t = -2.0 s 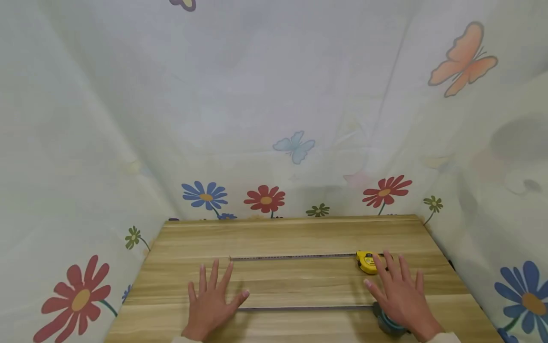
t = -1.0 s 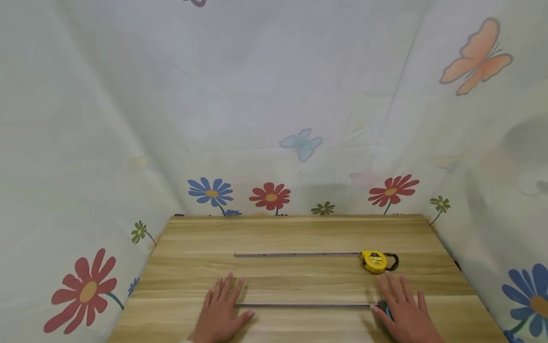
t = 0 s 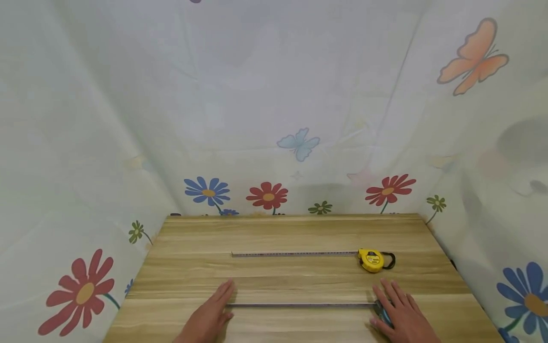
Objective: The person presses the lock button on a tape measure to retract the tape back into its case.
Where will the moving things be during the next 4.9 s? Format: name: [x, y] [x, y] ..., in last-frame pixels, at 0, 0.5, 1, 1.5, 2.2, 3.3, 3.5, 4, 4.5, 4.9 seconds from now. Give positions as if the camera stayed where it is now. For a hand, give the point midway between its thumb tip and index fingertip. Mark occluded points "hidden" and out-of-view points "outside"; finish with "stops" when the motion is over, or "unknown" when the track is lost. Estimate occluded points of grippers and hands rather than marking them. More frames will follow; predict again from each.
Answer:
blue and gray tape measure: [384, 315] [384, 315] [389, 315] [389, 308] [399, 290] [417, 265] [419, 263] [423, 259] [422, 257] [424, 254]
left hand: [229, 296] [225, 300] [225, 300] [222, 296] [215, 277] [205, 251] [204, 248] [200, 243] stops
right hand: [362, 300] [364, 304] [365, 303] [368, 299] [376, 280] [389, 259] [391, 256] [393, 252] stops

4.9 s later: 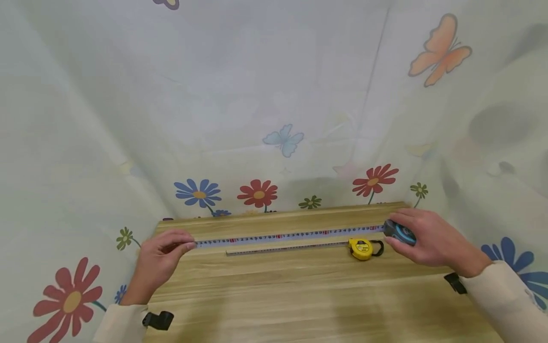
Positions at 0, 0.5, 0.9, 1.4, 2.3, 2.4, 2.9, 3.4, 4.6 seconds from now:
blue and gray tape measure: [401, 232] [399, 230] [399, 229] [399, 229] [396, 230] [396, 229] [397, 228] [395, 227] [387, 228]
left hand: [191, 241] [190, 240] [191, 240] [193, 239] [199, 241] [200, 240] [204, 239] [208, 237] [210, 238]
right hand: [376, 233] [374, 230] [375, 230] [375, 231] [373, 229] [373, 229] [373, 228] [372, 228] [363, 228]

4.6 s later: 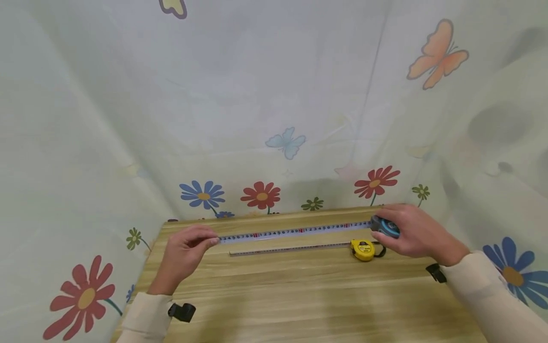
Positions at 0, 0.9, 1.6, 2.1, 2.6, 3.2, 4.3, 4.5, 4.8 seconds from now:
blue and gray tape measure: [386, 227] [383, 226] [380, 226] [378, 227] [377, 227] [376, 227] [371, 228] stops
left hand: [214, 237] [218, 237] [219, 238] [222, 238] [225, 238] stops
right hand: [363, 227] [359, 226] [358, 226] [356, 227] [355, 227] [354, 228] [350, 228] stops

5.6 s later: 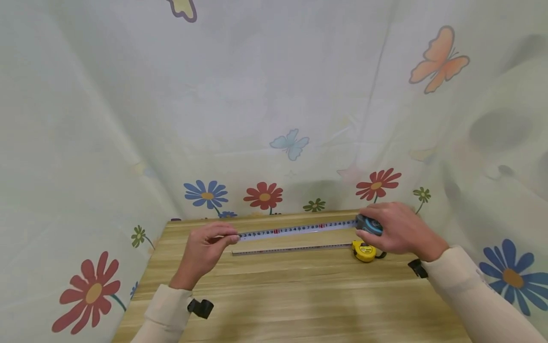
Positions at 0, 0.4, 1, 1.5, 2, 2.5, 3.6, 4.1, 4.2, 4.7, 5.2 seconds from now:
blue and gray tape measure: [370, 225] [369, 225] [366, 224] [365, 225] [364, 226] [363, 226] [360, 224] [357, 225] [356, 225] stops
right hand: [349, 225] [349, 226] [346, 226] [347, 227] [345, 227] [344, 226] [341, 226] [337, 225] [337, 225] stops

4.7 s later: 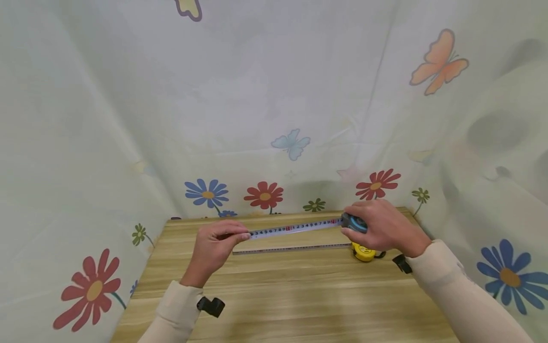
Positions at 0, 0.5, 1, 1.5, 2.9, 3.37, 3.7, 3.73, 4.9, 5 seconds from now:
blue and gray tape measure: [355, 223] [353, 223] [352, 223] [351, 224] [347, 224] [346, 223] [345, 223] stops
right hand: [336, 224] [334, 223] [333, 223] [332, 223] [328, 224] stops

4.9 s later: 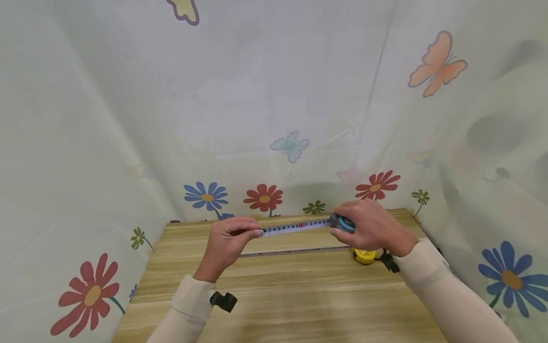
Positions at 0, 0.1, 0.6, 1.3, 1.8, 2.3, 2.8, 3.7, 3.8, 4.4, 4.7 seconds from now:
blue and gray tape measure: [342, 223] [343, 223] [341, 223] [338, 224] [335, 224] [330, 226] [328, 226] [324, 229] stops
left hand: [257, 229] [257, 229] [259, 230] [262, 230] [263, 229] [266, 230] [267, 230] [272, 231] [273, 231] [278, 231] [280, 231]
right hand: [325, 224] [324, 224] [324, 225] [320, 225] [319, 225] [314, 228] [311, 229] [307, 231] [306, 231] stops

